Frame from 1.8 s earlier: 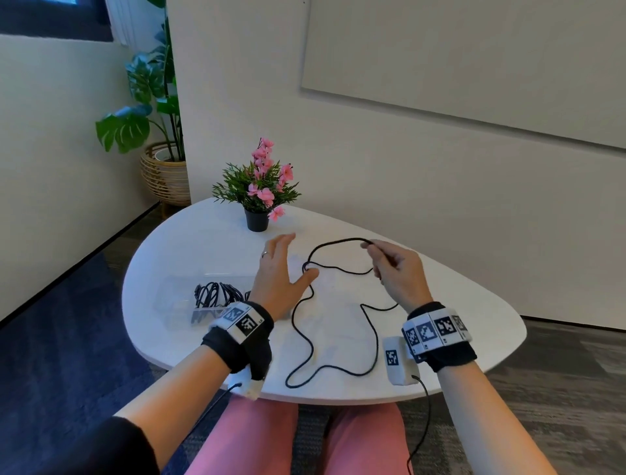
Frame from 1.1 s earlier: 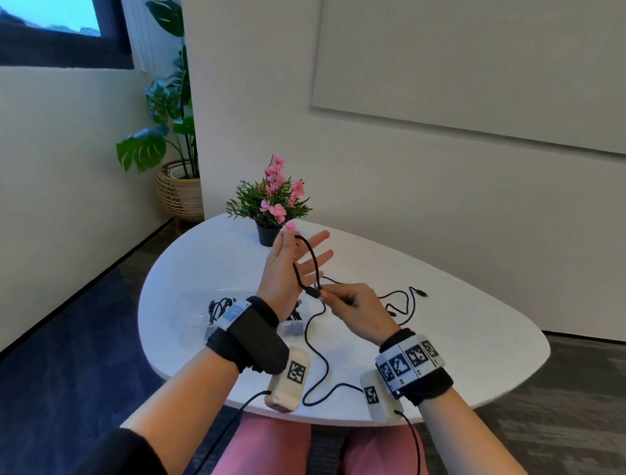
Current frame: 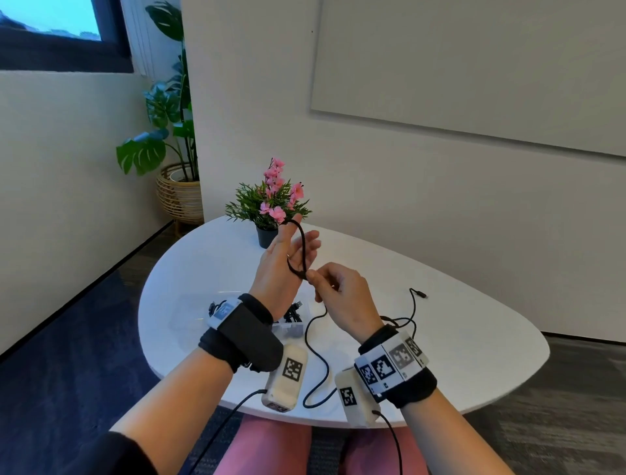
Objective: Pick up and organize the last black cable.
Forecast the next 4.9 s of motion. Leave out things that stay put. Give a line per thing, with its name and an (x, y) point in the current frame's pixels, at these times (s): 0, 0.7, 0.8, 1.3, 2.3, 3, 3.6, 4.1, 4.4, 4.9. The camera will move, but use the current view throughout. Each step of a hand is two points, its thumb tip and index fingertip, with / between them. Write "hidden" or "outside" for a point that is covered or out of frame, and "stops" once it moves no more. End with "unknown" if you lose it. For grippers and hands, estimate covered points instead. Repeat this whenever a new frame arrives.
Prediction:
black cable: (313, 319) (318, 327) (333, 326) (332, 325) (333, 339) (325, 367) (306, 340) (315, 341) (321, 332) (303, 265)
left hand: (291, 223)/(307, 221) (341, 276)/(338, 307) (348, 298)/(341, 313) (298, 240)/(304, 248) (322, 267)/(322, 306) (283, 245)/(296, 258) (289, 272)/(295, 283) (296, 299)/(291, 317) (340, 344)/(303, 346) (270, 253)/(286, 267)
right hand: (310, 269)/(312, 284) (327, 292)/(334, 302) (332, 286)/(342, 289) (349, 268)/(339, 273) (325, 294)/(334, 304) (338, 284)/(333, 301) (321, 377)/(318, 338) (331, 322)/(337, 344) (343, 288)/(345, 312) (343, 295)/(340, 298)

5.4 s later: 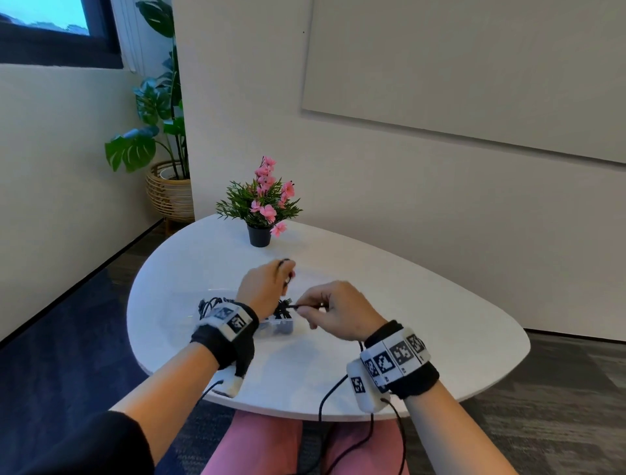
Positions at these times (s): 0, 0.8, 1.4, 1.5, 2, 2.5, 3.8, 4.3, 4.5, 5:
black cable: (293, 307) (278, 260) (281, 265) (284, 262) (278, 255) (251, 256) (264, 280) (273, 280) (294, 277) (292, 265)
left hand: (286, 258)/(288, 277) (266, 232)/(289, 231) (257, 225)/(250, 225) (277, 235)/(271, 252) (287, 230)/(298, 242) (236, 209)/(243, 221) (272, 236)/(279, 248) (270, 212)/(269, 238) (301, 250)/(286, 276) (301, 236)/(304, 250)
right hand: (298, 309)/(296, 312) (324, 261)/(323, 270) (322, 249)/(317, 253) (318, 242)/(313, 242) (325, 240)/(322, 251) (287, 293)/(291, 309) (324, 254)/(318, 262) (305, 286)/(300, 298) (316, 264)/(313, 268) (337, 264)/(332, 272)

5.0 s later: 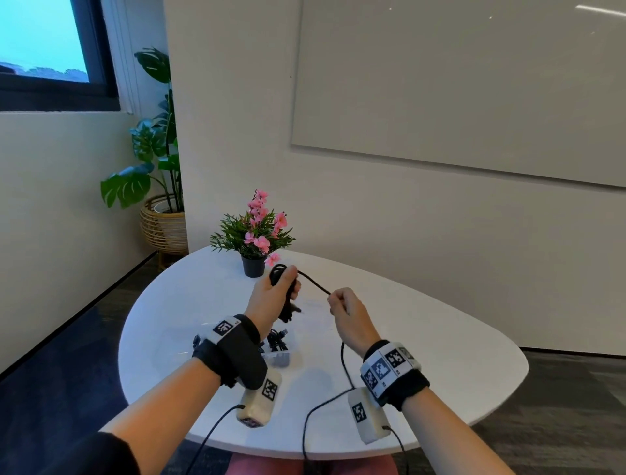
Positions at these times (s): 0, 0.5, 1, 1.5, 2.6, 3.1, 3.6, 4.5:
black cable: (287, 297) (271, 307) (308, 322) (306, 328) (315, 323) (316, 341) (308, 309) (324, 323)
left hand: (294, 267)/(298, 281) (278, 257)/(278, 269) (310, 334)/(307, 322) (296, 331)/(312, 324) (300, 327)/(304, 322) (305, 346)/(302, 344) (307, 315)/(306, 313) (310, 331)/(306, 333)
right hand: (330, 293)/(326, 301) (296, 348)/(291, 356) (319, 301)/(319, 306) (317, 302)/(314, 300) (333, 285)/(328, 291) (356, 278)/(353, 287) (308, 306)/(314, 315) (322, 300)/(324, 316)

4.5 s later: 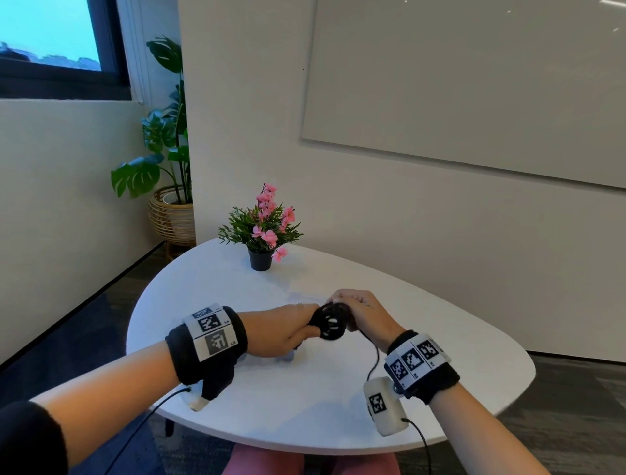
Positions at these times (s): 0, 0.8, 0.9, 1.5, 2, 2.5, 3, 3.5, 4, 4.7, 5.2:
black cable: (332, 320) (310, 315) (313, 309) (306, 290) (314, 339) (296, 318) (295, 354) (274, 350) (238, 341) (302, 355) (334, 351)
left hand: (317, 328)/(313, 330) (274, 316)/(293, 307) (280, 309)/(301, 300) (286, 300)/(293, 284) (285, 350)/(305, 329) (281, 331)/(286, 315) (284, 344)/(292, 331) (266, 348)/(276, 336) (232, 344)/(239, 328) (185, 326)/(178, 320) (243, 361)/(238, 353)
right hand: (330, 297)/(331, 313) (319, 289)/(312, 290) (323, 288)/(315, 288) (305, 340)/(303, 331) (317, 315)/(313, 316) (318, 358)/(304, 348) (290, 345)/(285, 349) (260, 334)/(259, 333) (236, 356)/(231, 326) (294, 365)/(302, 356) (322, 358)/(332, 355)

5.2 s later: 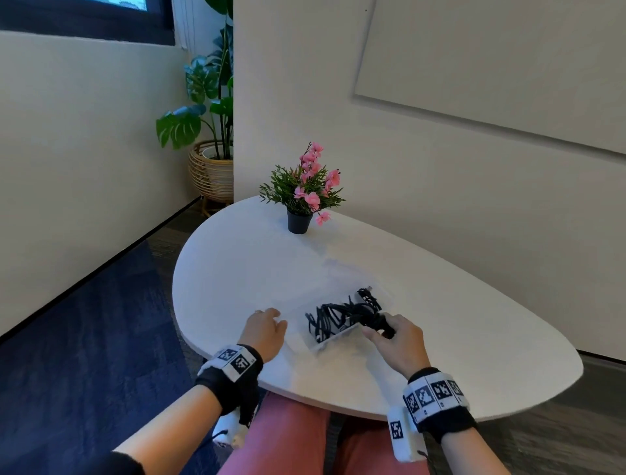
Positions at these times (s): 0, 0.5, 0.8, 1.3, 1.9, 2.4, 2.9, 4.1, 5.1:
black cable: (374, 321) (343, 327) (341, 331) (344, 337) (346, 343) (342, 343) (340, 346) (319, 338) hidden
clear plastic organizer box with cables: (331, 319) (365, 319) (367, 320) (367, 320) (367, 320) (367, 320) (367, 320) (356, 332) (357, 317)
left hand: (281, 319)/(275, 310) (324, 322)/(324, 303) (324, 328)/(330, 318) (326, 332)/(328, 327) (335, 331)/(338, 332) (335, 345)/(338, 331) (329, 338)/(336, 327) (302, 283)/(281, 276) (318, 321)/(326, 298)
right hand: (361, 327)/(371, 325) (335, 332)/(351, 338) (333, 338)/(347, 336) (341, 348)/(343, 330) (347, 341)/(348, 336) (349, 349)/(347, 339) (348, 348)/(345, 334) (369, 344)/(369, 339) (396, 338)/(387, 312)

